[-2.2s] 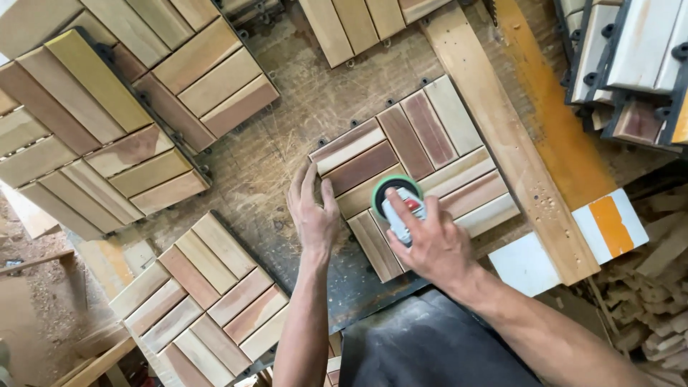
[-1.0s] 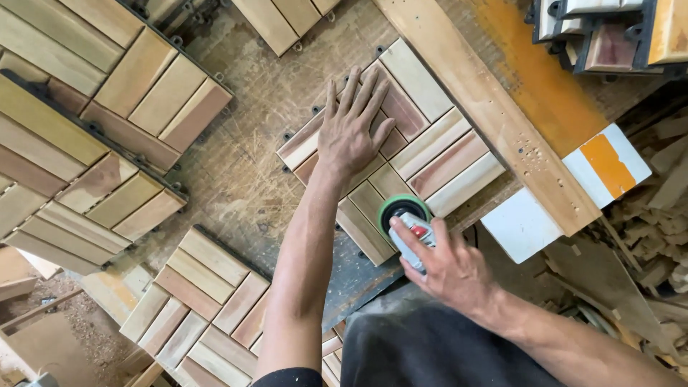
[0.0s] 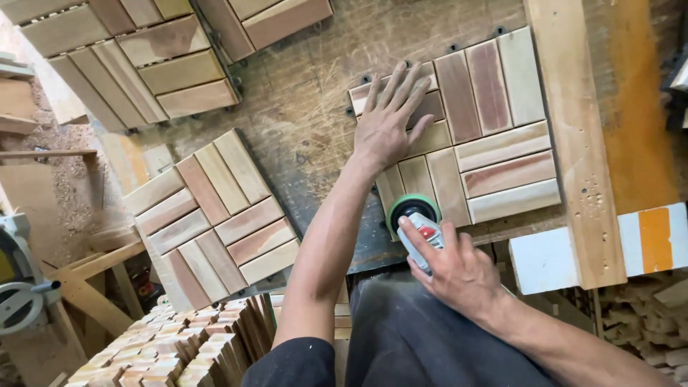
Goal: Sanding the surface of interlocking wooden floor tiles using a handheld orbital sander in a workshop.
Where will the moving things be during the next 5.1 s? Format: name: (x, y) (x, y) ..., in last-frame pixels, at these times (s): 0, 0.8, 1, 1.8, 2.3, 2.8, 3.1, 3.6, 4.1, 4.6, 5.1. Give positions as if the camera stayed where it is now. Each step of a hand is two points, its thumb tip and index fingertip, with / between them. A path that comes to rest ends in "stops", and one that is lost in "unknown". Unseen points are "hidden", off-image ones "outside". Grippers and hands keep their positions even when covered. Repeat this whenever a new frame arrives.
handheld sander with green pad: (424, 241) (563, 218) (478, 224) (403, 163) (437, 222) (424, 232) (416, 224) (433, 215) (434, 216) (424, 227) (415, 159)
left hand: (431, 117)/(428, 77) (427, 115)/(423, 80) (431, 129)/(421, 80) (349, 97)/(372, 78) (336, 134)/(338, 114) (385, 245)/(382, 242) (384, 247)/(382, 246) (381, 247)/(382, 243) (384, 248)/(385, 247) (362, 239)/(364, 232) (405, 263)/(384, 237)
right hand: (409, 259)/(403, 220) (529, 226)/(564, 175) (452, 247)/(463, 201) (386, 187)/(377, 136) (422, 249)/(413, 204) (411, 251)/(395, 215) (406, 245)/(388, 208) (425, 243)/(404, 196) (430, 245)/(407, 198) (420, 256)/(394, 211) (396, 181)/(383, 125)

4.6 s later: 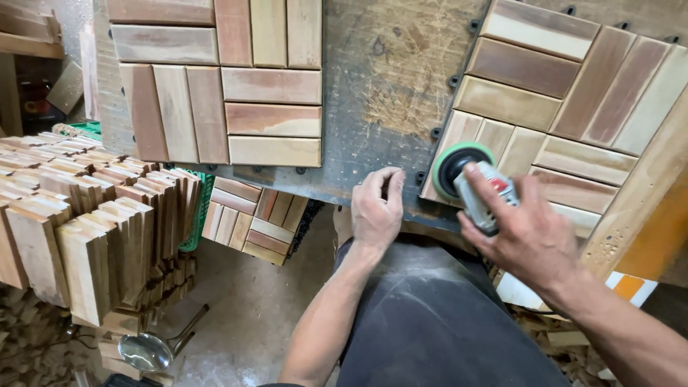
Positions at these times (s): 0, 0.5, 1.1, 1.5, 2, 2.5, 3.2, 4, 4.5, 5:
handheld sander with green pad: (488, 200) (534, 123) (527, 124) (486, 225) (579, 159) (471, 215) (589, 227) (569, 133) (522, 101) (574, 77)
left hand: (400, 177)/(400, 172) (432, 225)/(428, 188) (431, 96)/(448, 69) (507, 77)/(529, 12) (501, 76)/(521, 16) (499, 70)/(524, 13) (518, 111)/(518, 47) (477, 241)/(494, 184) (484, 225)/(484, 174) (503, 163)/(486, 91)
right hand: (457, 225)/(469, 167) (491, 135)/(529, 62) (484, 139)/(524, 68) (454, 236)/(476, 193) (531, 163)/(581, 110) (434, 229)/(463, 186) (545, 225)/(596, 185) (521, 140)/(576, 81) (474, 114)/(517, 46) (531, 79)/(584, 15)

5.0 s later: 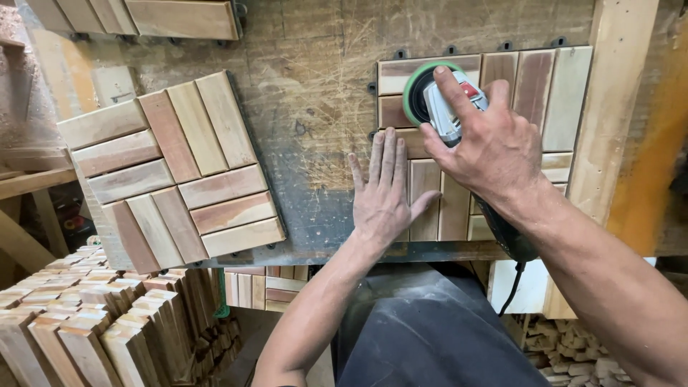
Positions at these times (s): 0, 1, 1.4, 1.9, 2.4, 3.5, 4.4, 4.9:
handheld sander with green pad: (458, 118) (536, 108) (595, 114) (590, 106) (495, 90) (429, 98) (453, 135) (542, 128)
left hand: (443, 192)/(400, 140) (449, 150)/(400, 89) (452, 143)/(404, 79) (447, 137)/(419, 79) (422, 131)/(382, 77) (404, 166)/(357, 118) (429, 198)/(383, 148) (464, 172)/(433, 72)
right hand: (425, 127)/(443, 69) (496, 102)/(533, 41) (569, 79)/(625, 25) (569, 62)/(630, 12) (459, 68)/(501, 6) (390, 96)/(411, 31) (423, 144)/(439, 88) (506, 121)/(548, 61)

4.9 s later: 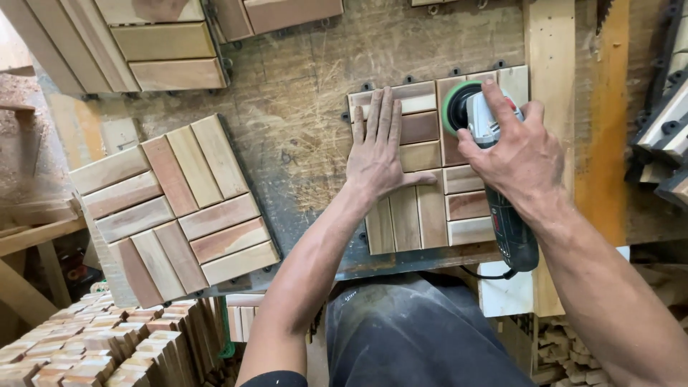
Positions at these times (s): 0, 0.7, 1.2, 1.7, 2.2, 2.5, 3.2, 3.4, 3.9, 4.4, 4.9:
handheld sander with green pad: (492, 138) (556, 173) (508, 197) (497, 215) (558, 233) (541, 247) (472, 244) (464, 251) (533, 264) (561, 245) (566, 217)
left hand: (437, 183)/(396, 100) (463, 138)/(470, 85) (480, 114)/(501, 79) (504, 127)/(531, 93) (524, 144)/(551, 112) (501, 168)/(530, 141) (447, 186)/(472, 161) (432, 191)/(453, 162) (430, 233)/(437, 180) (468, 199)/(474, 150) (484, 144)/(484, 95)
right hand: (461, 134)/(487, 82) (530, 149)/(569, 107) (474, 201)/(508, 153) (466, 222)/(496, 178) (529, 223)/(573, 188) (502, 248)/(548, 210) (445, 255)/(467, 215) (439, 265)/(454, 226) (498, 270)/(538, 229) (530, 244)/(571, 204) (535, 211)/(575, 171)

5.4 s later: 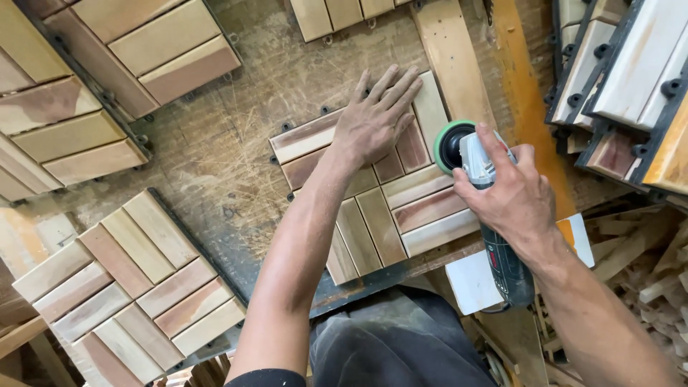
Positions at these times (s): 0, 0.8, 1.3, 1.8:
handheld sander with green pad: (486, 174) (448, 108) (379, 114) (315, 142)
left hand: (413, 116)/(422, 81) (368, 104)/(352, 64) (320, 145)/(290, 113) (296, 185)/(277, 157)
right hand: (457, 175)/(481, 124) (419, 105)/(439, 53) (352, 118)/(361, 62) (295, 156)/(290, 100)

